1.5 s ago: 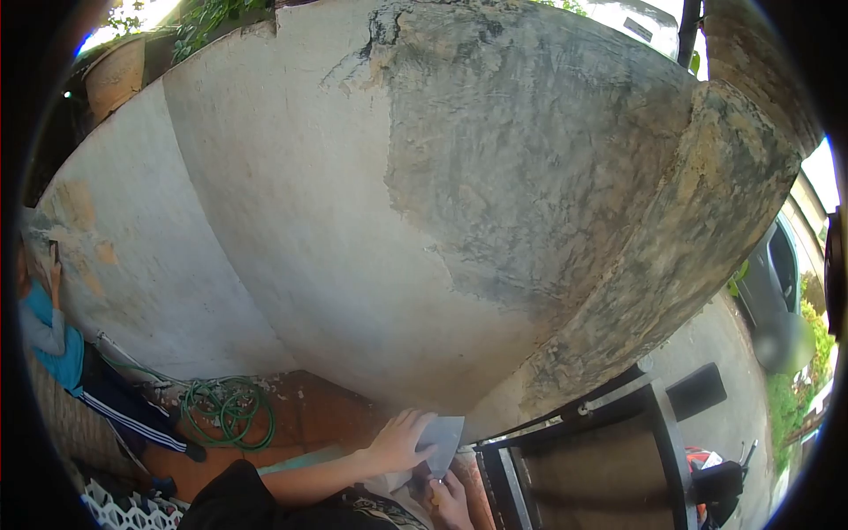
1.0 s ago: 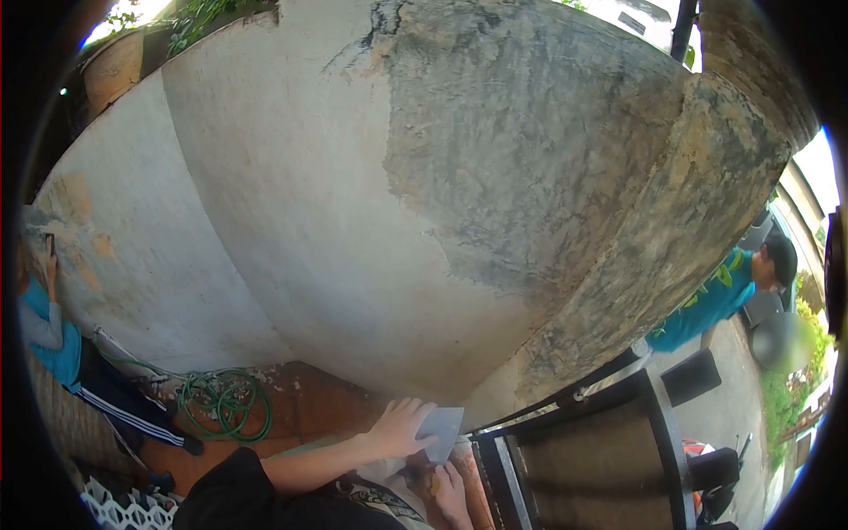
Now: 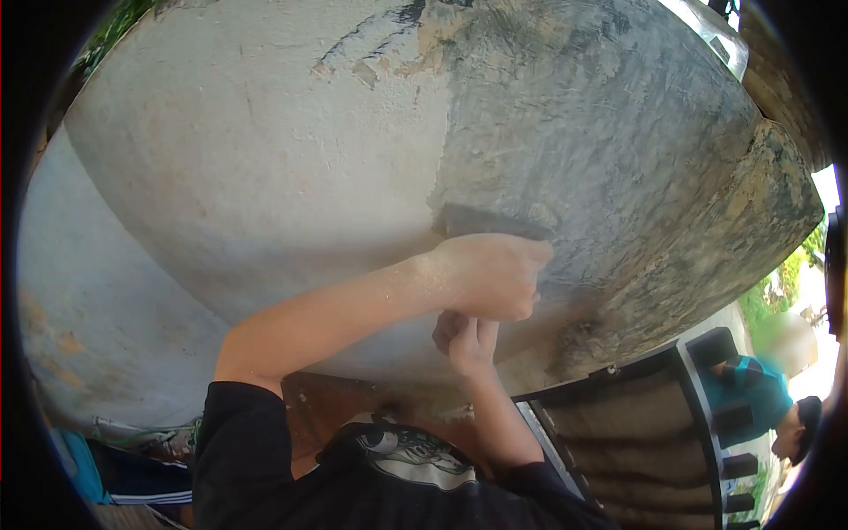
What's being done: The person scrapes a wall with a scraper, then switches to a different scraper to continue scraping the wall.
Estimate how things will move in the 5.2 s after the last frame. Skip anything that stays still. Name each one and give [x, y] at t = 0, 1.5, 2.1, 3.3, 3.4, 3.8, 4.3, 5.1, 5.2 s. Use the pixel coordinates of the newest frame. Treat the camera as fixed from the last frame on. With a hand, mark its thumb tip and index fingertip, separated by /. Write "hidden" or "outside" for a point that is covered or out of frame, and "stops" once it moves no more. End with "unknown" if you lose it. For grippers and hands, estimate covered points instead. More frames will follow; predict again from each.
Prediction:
wide metal scraper with red label and wooden handle: [494, 236] [492, 233] [489, 246] [498, 264] [495, 269] [514, 256] [508, 274] [524, 251] [525, 250]
left hand: [510, 306]/[487, 292] [513, 313]/[490, 284] [527, 334]/[506, 302] [532, 319]/[510, 311] [531, 320]/[511, 313] [551, 313]/[530, 305] [541, 319]/[527, 316] [564, 317]/[541, 305] [565, 317]/[541, 304]
right hand: [468, 303]/[454, 304] [452, 308]/[451, 313] [470, 316]/[464, 334] [476, 321]/[459, 323] [478, 320]/[462, 319] [482, 314]/[473, 303] [486, 322]/[478, 309] [495, 314]/[491, 307] [498, 313]/[493, 305]

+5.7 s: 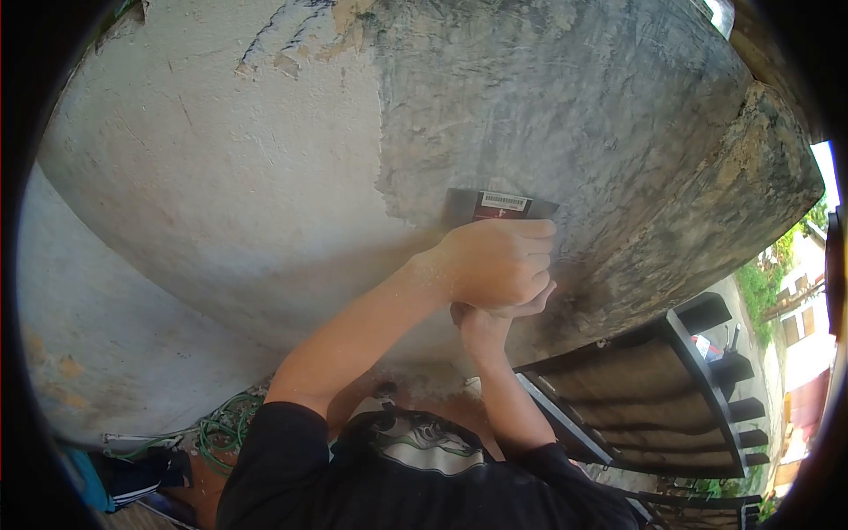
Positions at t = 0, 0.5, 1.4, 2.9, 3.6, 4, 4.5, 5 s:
wide metal scraper with red label and wooden handle: [501, 220] [517, 240] [478, 151] [470, 38] [459, 37] [456, 38] [470, 29] [487, 33]
left hand: [534, 287]/[514, 280] [550, 299]/[530, 292] [547, 253]/[518, 235] [575, 215]/[496, 169] [557, 191]/[490, 166] [553, 185]/[482, 167] [580, 180]/[512, 157] [598, 207]/[532, 168]
right hand: [469, 287]/[469, 278] [480, 293]/[476, 282] [474, 257]/[444, 262] [456, 228]/[449, 201] [444, 211]/[426, 255] [433, 209]/[415, 247] [468, 206]/[439, 203] [505, 221]/[469, 208]

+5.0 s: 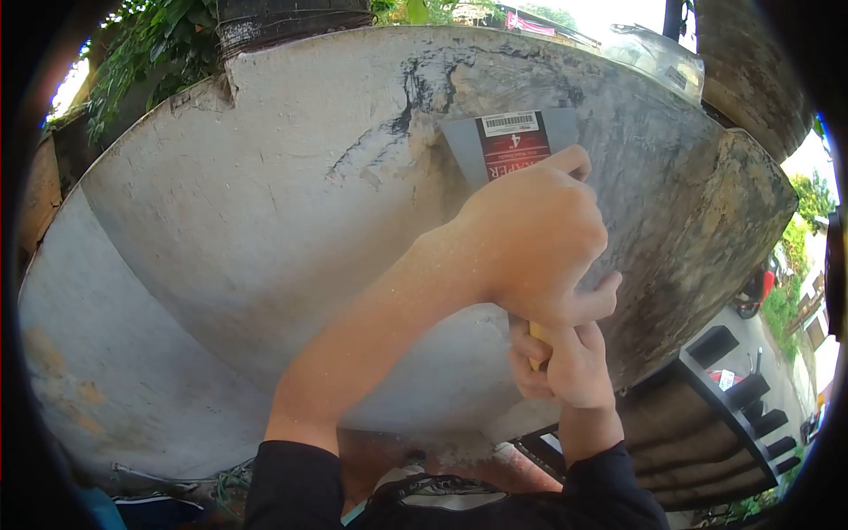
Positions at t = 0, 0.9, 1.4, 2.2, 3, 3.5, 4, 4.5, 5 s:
wide metal scraper with red label and wooden handle: [517, 160] [513, 151] [520, 161] [506, 145] [505, 151] [513, 170] [507, 162] [494, 159] [487, 185]
left hand: [598, 282]/[552, 260] [598, 279]/[545, 253] [601, 301]/[552, 259] [598, 276]/[544, 247] [591, 279]/[534, 255] [594, 293]/[538, 271] [596, 288]/[531, 268] [579, 270]/[516, 254] [567, 303]/[501, 285]
right hand: [536, 299]/[509, 291] [522, 293]/[503, 285] [535, 301]/[515, 299] [524, 295]/[502, 288] [520, 294]/[501, 297] [519, 304]/[499, 312] [519, 296]/[512, 346] [503, 279]/[487, 316] [492, 297]/[469, 346]

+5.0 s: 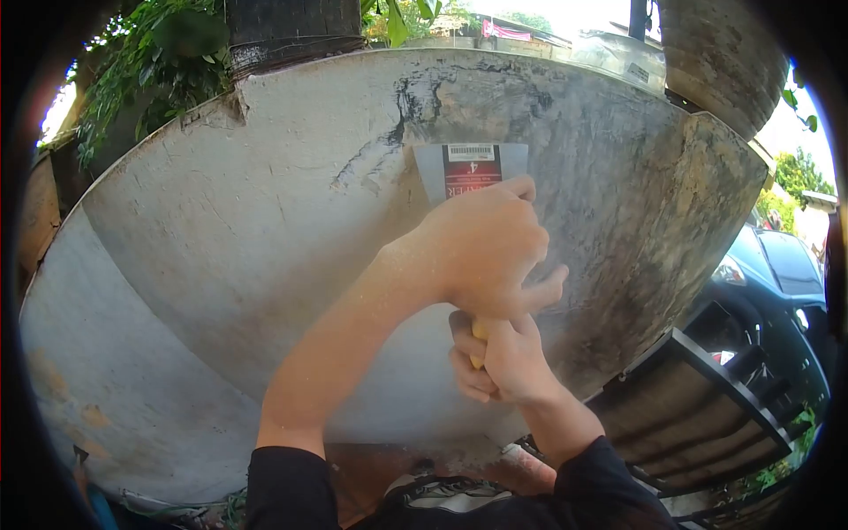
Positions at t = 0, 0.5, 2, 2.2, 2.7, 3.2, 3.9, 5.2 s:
wide metal scraper with red label and wooden handle: [473, 184] [469, 182] [468, 204] [470, 184] [481, 192] [484, 192] [487, 213] [511, 203]
left hand: [553, 280]/[492, 271] [544, 283]/[491, 269] [520, 295]/[487, 279] [525, 280]/[487, 263] [524, 286]/[492, 271] [524, 288]/[495, 270] [527, 303]/[501, 286] [549, 288]/[527, 274]
right hand: [486, 282]/[469, 329] [463, 294]/[447, 317] [455, 296]/[445, 324] [456, 290]/[447, 318] [460, 296]/[442, 301] [458, 299]/[446, 307] [467, 318]/[469, 320] [484, 344]/[473, 315]

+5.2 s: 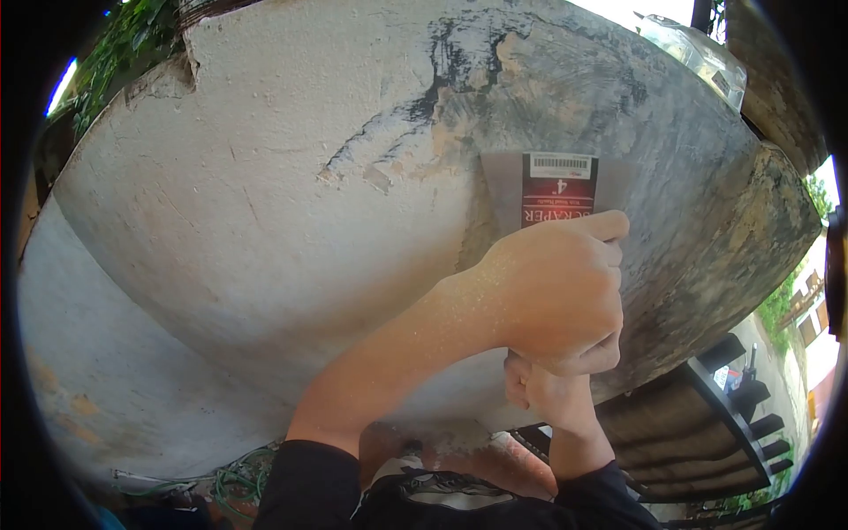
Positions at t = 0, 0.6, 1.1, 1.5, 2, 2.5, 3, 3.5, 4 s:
wide metal scraper with red label and wooden handle: [558, 209] [546, 213] [538, 216] [537, 206] [541, 199] [552, 218] [570, 181] [586, 177] [579, 175]
left hand: [596, 331]/[572, 309] [593, 328]/[565, 314] [575, 332]/[548, 314] [570, 323]/[542, 307] [565, 317]/[537, 300] [569, 324]/[549, 307] [638, 270]/[607, 260] [620, 271]/[598, 268] [623, 266]/[599, 266]
right hand: [502, 373]/[492, 337] [518, 325]/[509, 340] [504, 327]/[490, 347] [500, 324]/[484, 339] [491, 318]/[476, 331] [514, 322]/[496, 325] [605, 305]/[607, 299] [596, 302]/[600, 304] [598, 294]/[598, 302]

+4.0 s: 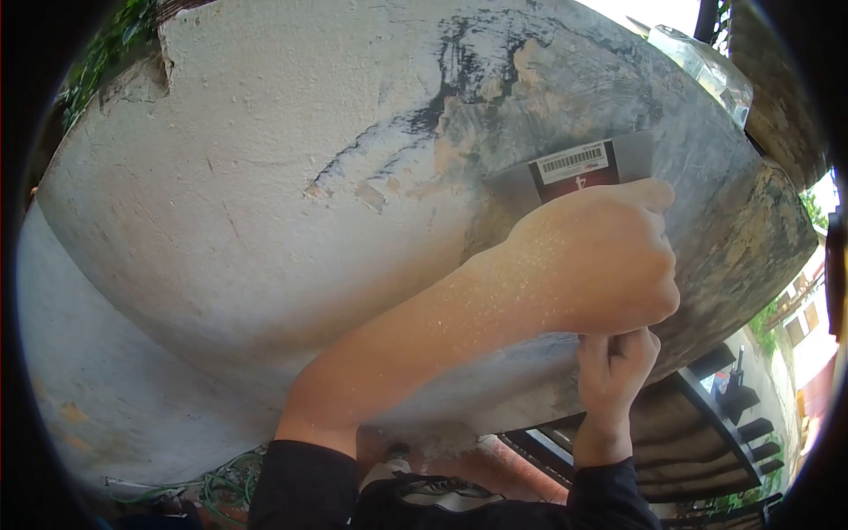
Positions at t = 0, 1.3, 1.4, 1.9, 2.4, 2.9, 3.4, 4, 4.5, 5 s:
wide metal scraper with red label and wooden handle: [580, 189] [587, 197] [577, 181] [581, 190] [574, 185] [556, 173] [562, 206] [538, 231] [551, 220] [549, 230]
left hand: [623, 286]/[600, 286] [624, 304]/[601, 297] [618, 298]/[601, 288] [607, 303]/[596, 305] [599, 303]/[587, 301] [581, 280]/[573, 284] [565, 312]/[563, 312] [508, 333]/[499, 335] [520, 318]/[506, 322] [522, 327]/[509, 331]
right hand: [595, 312]/[595, 319] [589, 326]/[596, 329] [578, 324]/[593, 318] [584, 326]/[589, 326] [574, 330]/[566, 331] [558, 309]/[540, 307] [548, 318]/[519, 323] [486, 336]/[462, 310] [493, 324]/[469, 309] [490, 333]/[468, 315]

